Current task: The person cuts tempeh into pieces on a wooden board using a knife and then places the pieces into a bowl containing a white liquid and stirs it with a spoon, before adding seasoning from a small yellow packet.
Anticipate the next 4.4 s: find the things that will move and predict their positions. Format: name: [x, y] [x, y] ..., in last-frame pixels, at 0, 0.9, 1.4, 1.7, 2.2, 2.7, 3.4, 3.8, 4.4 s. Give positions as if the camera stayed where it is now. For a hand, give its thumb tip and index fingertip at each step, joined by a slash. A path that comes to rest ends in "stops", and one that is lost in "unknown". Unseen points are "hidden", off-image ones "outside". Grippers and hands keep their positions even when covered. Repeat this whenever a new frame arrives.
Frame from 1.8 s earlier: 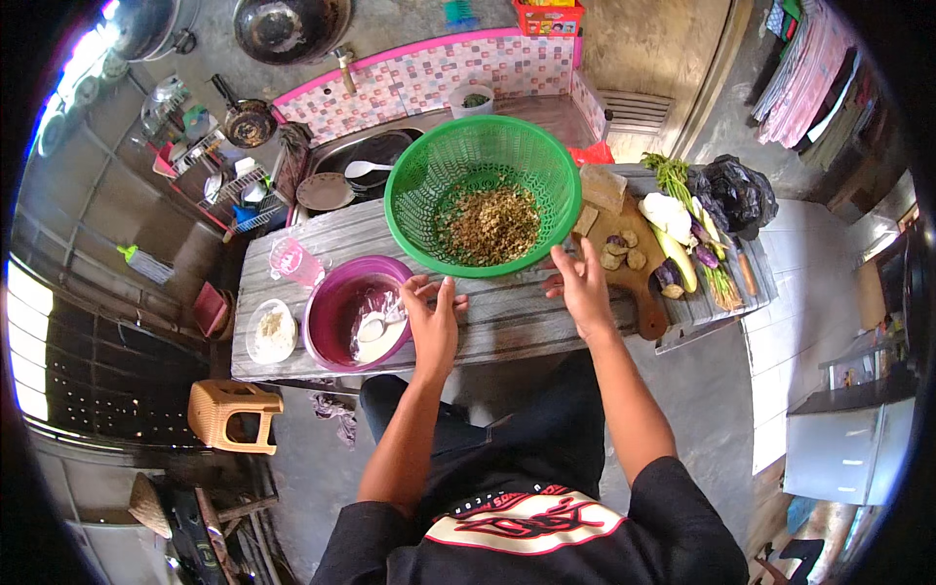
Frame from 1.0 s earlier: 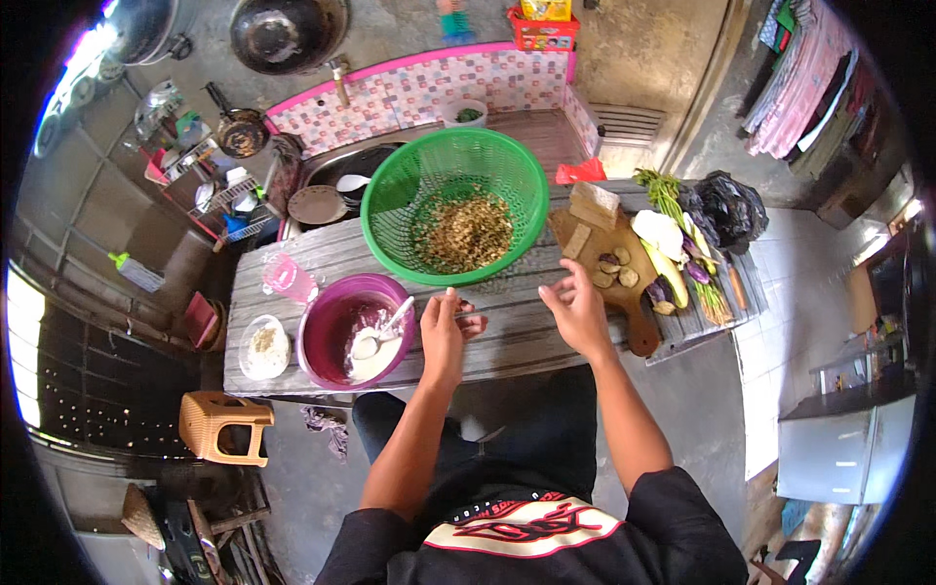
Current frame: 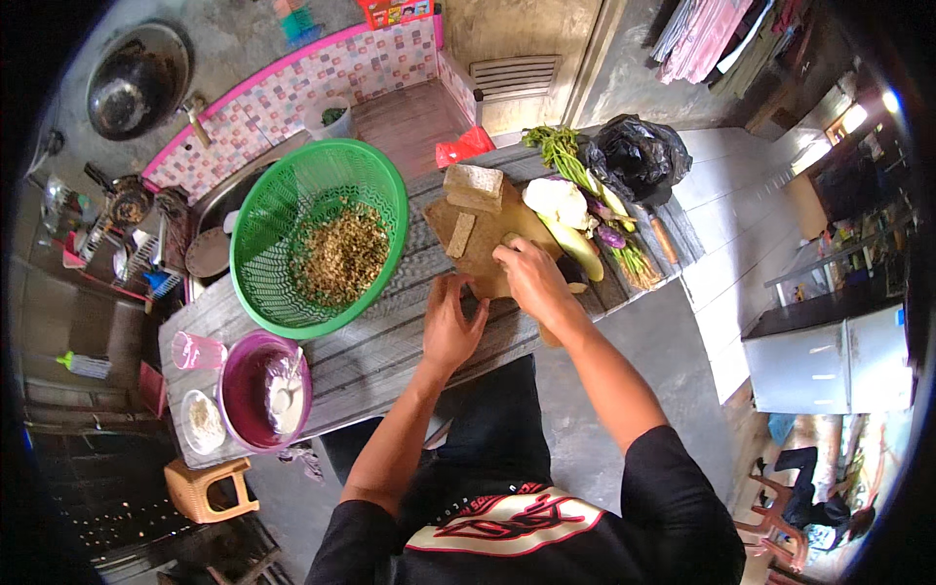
wooden cutting board: [487, 246] [487, 246] [487, 246] [487, 246] [497, 245] [479, 245] [466, 271] [474, 277] [456, 294]
large tempeh block: [474, 189] [474, 189] [474, 189] [474, 189] [474, 189] [473, 188] [470, 211] [470, 214] [469, 235]
thin tempeh slice: [461, 235] [461, 235] [461, 235] [461, 235] [461, 235] [448, 233] [436, 251] [440, 252] [429, 261]
bunch of eggplant slices: [512, 244] [610, 261] [613, 275] stops
bunch of eggplant slices: hidden [527, 261] [512, 249] [601, 267] [625, 269] stops
left hand: [483, 302]/[469, 278] [522, 284]/[523, 252] [513, 257]/[510, 241] [592, 268]/[597, 253] [577, 328]/[584, 313] [532, 352]/[530, 332] [481, 384]/[474, 354] [383, 336]/[372, 331] [411, 351]/[385, 330]
right hand: [512, 266]/[498, 256] [601, 263]/[608, 251] [599, 284]/[613, 261] [599, 285]/[608, 266] [614, 278]/[628, 262] [559, 308]/[562, 305] [462, 326]/[498, 273] [476, 357]/[490, 312] [435, 361]/[442, 335]

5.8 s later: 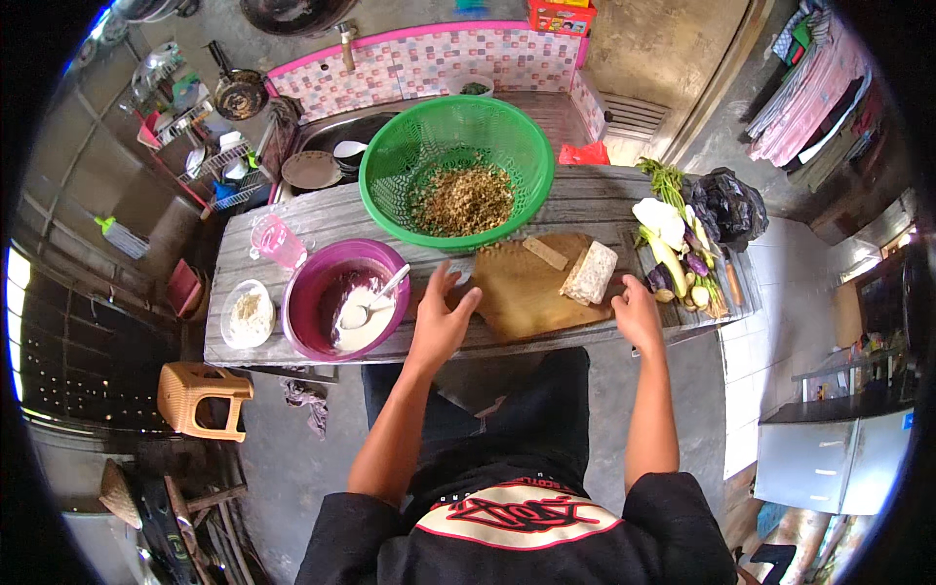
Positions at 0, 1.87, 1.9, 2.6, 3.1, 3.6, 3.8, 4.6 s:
knife with wooden handle: [728, 266] [728, 266] [728, 266] [728, 266] [728, 266] [733, 279] [734, 299] [639, 269]
left hand: [476, 292]/[445, 265] [479, 279]/[461, 251] [476, 284]/[463, 258] [679, 318]/[695, 297] [688, 329]/[708, 295] [694, 329]/[708, 294] [701, 331]/[715, 295] [536, 276]/[544, 251]
right hand: [617, 299]/[620, 282] [542, 227]/[572, 209] [543, 236]/[574, 215] [701, 300]/[707, 293] [708, 295]/[729, 282] [732, 306]/[727, 306] [736, 332]/[725, 331] [593, 321]/[608, 318]

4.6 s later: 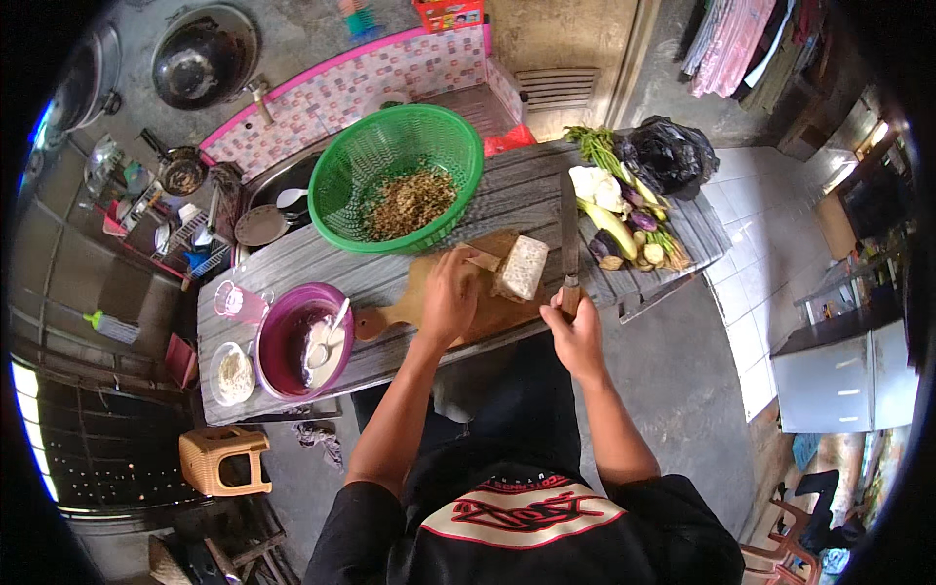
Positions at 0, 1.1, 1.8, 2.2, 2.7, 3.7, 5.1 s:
knife with wooden handle: [569, 246] [551, 250] [455, 309] [458, 310] stops
thin tempeh slice: [481, 259] [448, 304] [455, 300] stops
left hand: [473, 277]/[474, 252] [445, 316]/[436, 296] [444, 323]/[440, 301] [444, 327]/[445, 301] [446, 321]/[444, 300] [451, 320]/[444, 298] [450, 339]/[445, 309]
right hand: [539, 308]/[556, 301] [549, 305]/[564, 285] [485, 352]/[476, 311] [489, 353]/[478, 315] [490, 359]/[479, 324] stops

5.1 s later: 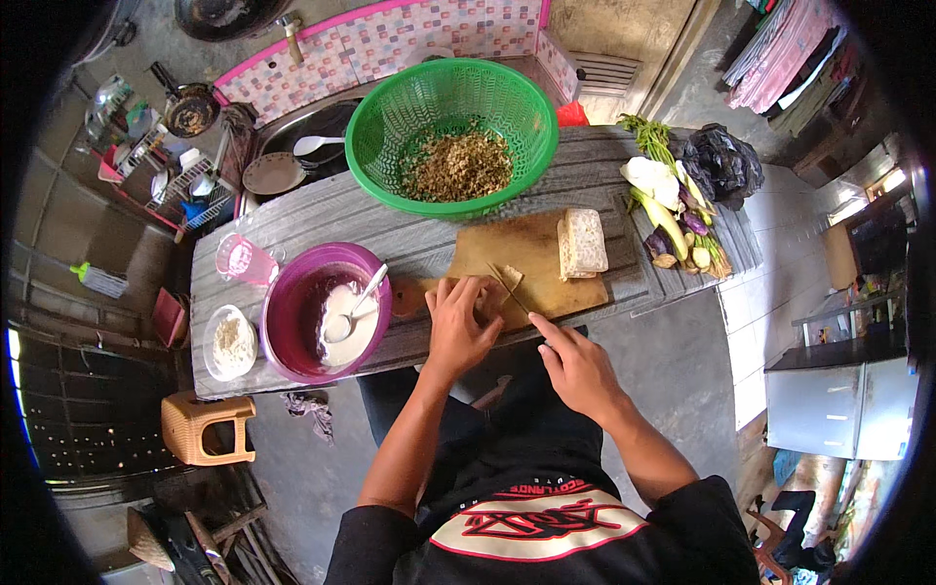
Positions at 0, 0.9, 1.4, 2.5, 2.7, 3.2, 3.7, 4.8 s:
knife with wooden handle: [518, 298] [525, 299] [522, 252] [522, 250] [523, 251] [524, 251] [523, 249] [511, 294]
left hand: [493, 320]/[492, 286] [494, 293]/[475, 267] [498, 302]/[483, 255] [497, 297]/[493, 255] [489, 298]/[490, 258] [486, 297]/[492, 269] [474, 298]/[468, 277] [488, 292]/[489, 273]
right hand: [544, 348]/[535, 312] [544, 345]/[539, 308] [530, 304]/[533, 270] [533, 309]/[539, 270] [532, 312]/[537, 272] [515, 308]/[511, 276] [510, 293]/[511, 276] [526, 344]/[526, 304]

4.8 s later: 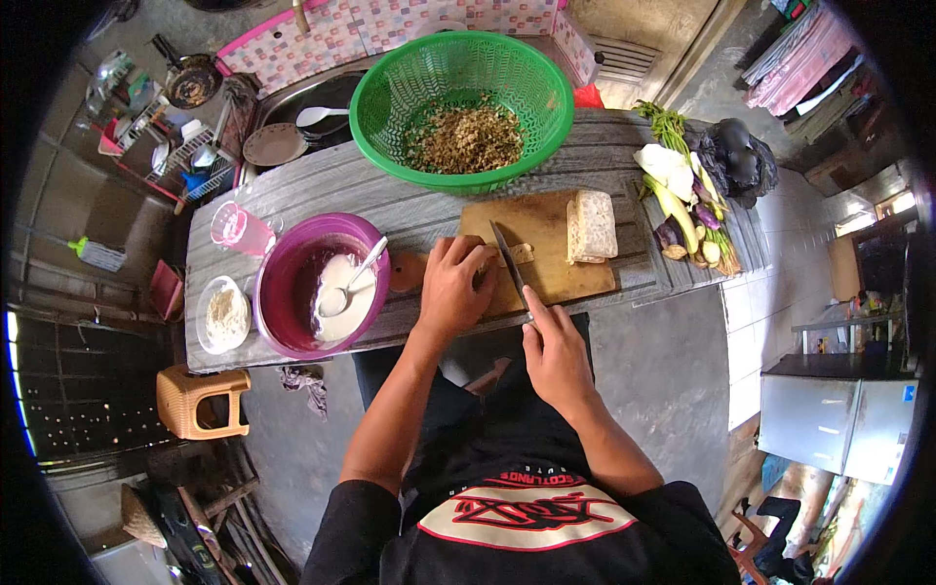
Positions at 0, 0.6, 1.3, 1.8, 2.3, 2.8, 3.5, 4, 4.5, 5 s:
knife with wooden handle: [515, 275] [510, 271] [507, 268] [503, 248] [513, 279] [509, 283] [524, 261] [542, 237] [539, 229] [536, 218]
right hand: [528, 327]/[531, 286] [514, 332]/[522, 283] [507, 332]/[516, 283] [506, 309]/[512, 263] [516, 341]/[525, 289] [512, 347]/[519, 297] [521, 308]/[533, 260] [544, 287]/[553, 256] [539, 278]/[549, 248] [523, 261]/[520, 237]

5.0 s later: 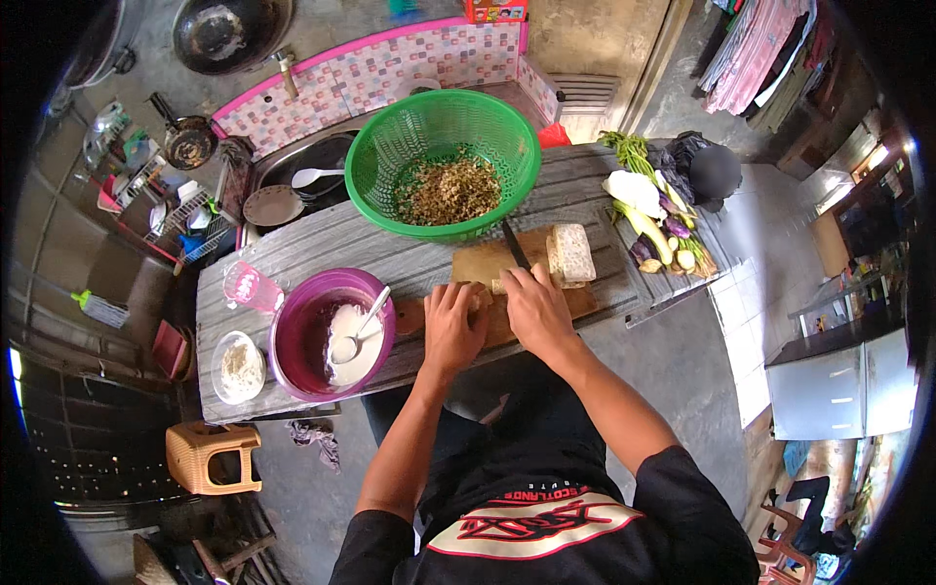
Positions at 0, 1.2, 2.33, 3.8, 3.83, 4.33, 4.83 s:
knife with wooden handle: [519, 256] [529, 284] stops
thin tempeh slice: [494, 288] [473, 289] hidden [325, 360] stops
purple bowl: [332, 333] [332, 333] [331, 334] [353, 336] stops
metal spoon: [360, 329] [360, 329] [360, 329] [376, 355] [376, 355] [409, 355] [372, 330]
left hand: [479, 310]/[479, 288] [466, 299]/[462, 282] [309, 387]/[271, 377] [332, 395]/[279, 374] stops
right hand: [513, 296]/[507, 275] [481, 294]/[479, 282] [385, 310]/[380, 279] [394, 335]/[393, 330] [395, 334]/[394, 329] [421, 346]/[423, 345] [403, 339]/[395, 335]

